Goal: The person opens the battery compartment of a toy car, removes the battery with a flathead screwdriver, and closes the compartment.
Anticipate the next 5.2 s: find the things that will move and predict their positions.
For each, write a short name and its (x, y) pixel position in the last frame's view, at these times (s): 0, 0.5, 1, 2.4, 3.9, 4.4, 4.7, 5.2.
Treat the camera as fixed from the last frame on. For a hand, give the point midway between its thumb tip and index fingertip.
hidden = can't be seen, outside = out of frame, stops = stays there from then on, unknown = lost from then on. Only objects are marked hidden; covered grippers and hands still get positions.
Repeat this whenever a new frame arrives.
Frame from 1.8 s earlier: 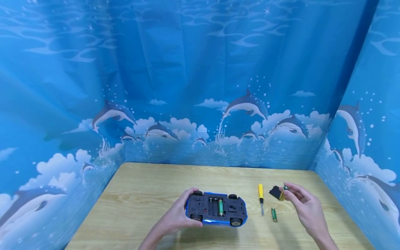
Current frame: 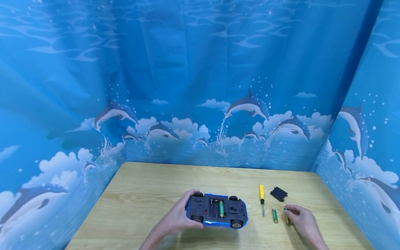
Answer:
right hand: (285, 209) (283, 212) (282, 213) (252, 196) (222, 213) stops

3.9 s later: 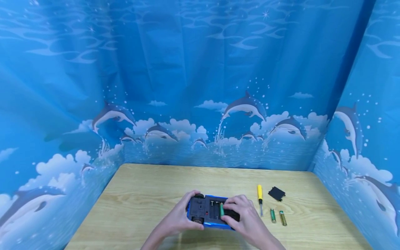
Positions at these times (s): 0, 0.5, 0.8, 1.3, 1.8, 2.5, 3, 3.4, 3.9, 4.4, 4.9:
green battery: (222, 210) (222, 210) (222, 210) (222, 214) (223, 216) (223, 217) (223, 217) (228, 205) (250, 193) (277, 195) (293, 205)
right hand: (220, 213) (221, 213) (220, 214) (220, 216) (220, 221) (221, 222) (221, 221) (227, 205) (251, 191) (279, 190) (293, 199)

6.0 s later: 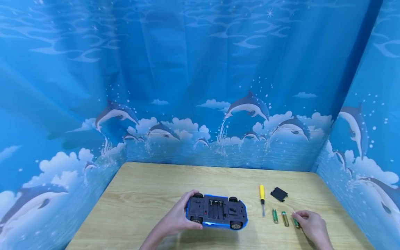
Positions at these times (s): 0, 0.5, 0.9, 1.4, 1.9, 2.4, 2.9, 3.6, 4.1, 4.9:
black battery cover: (279, 194) (279, 194) (279, 194) (279, 194) (279, 194) (279, 194) (279, 194) (278, 193) (279, 192) (267, 186)
right hand: (294, 216) (293, 216) (293, 216) (295, 212) (292, 199) (286, 194) (284, 194) (282, 195) (282, 193) (270, 188)

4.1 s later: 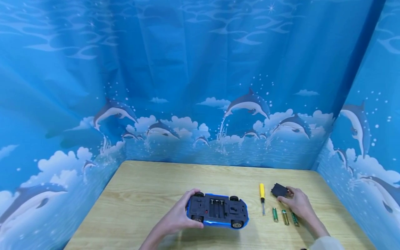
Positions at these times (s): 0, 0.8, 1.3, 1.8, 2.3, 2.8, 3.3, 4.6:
black battery cover: (279, 191) (268, 185) (252, 190) (235, 200) (225, 206) (222, 208) stops
right hand: (282, 191) (271, 187) (255, 191) (237, 200) (226, 206) (224, 208) stops

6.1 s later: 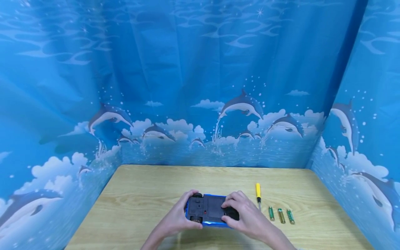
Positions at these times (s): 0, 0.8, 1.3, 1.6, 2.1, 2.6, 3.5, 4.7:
right hand: (220, 213) (223, 208) (224, 208) (231, 203) (238, 208) stops

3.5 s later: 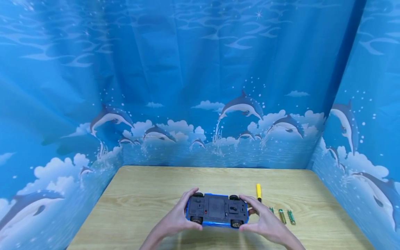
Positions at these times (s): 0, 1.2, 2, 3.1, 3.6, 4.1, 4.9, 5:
blue toy car: (217, 210) (217, 208) (217, 204) (218, 198) stops
left hand: (200, 208) (197, 206) (195, 193) (194, 190) (193, 190) (195, 192) stops
right hand: (239, 212) (238, 210) (240, 199) (240, 199) (239, 198) stops

